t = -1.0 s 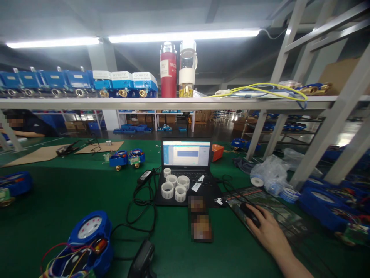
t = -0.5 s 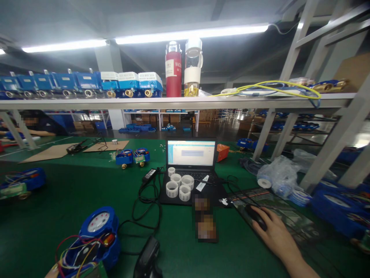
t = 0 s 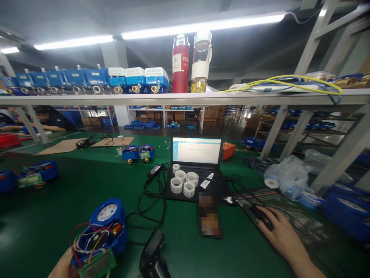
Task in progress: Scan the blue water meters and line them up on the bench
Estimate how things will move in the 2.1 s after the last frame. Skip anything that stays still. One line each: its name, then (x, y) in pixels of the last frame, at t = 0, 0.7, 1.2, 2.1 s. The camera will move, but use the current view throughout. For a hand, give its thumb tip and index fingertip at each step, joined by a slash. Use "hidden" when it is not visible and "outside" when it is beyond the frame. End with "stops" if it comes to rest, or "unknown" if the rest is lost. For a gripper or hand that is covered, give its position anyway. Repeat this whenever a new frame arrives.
black barcode scanner: (154, 259) (154, 259) (159, 275) outside
black computer mouse: (261, 217) (249, 219) (264, 231) (264, 231)
left hand: (72, 240)/(84, 235) (74, 249)/(68, 232) outside/(86, 260) outside/(84, 260)
right hand: (260, 218)/(257, 207) (244, 220)/(245, 207) outside/(167, 254) outside

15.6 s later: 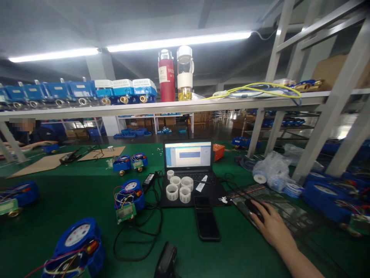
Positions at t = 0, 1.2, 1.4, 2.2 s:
blue water meter with exposed circuit board: hidden hidden (74, 262) (64, 277)

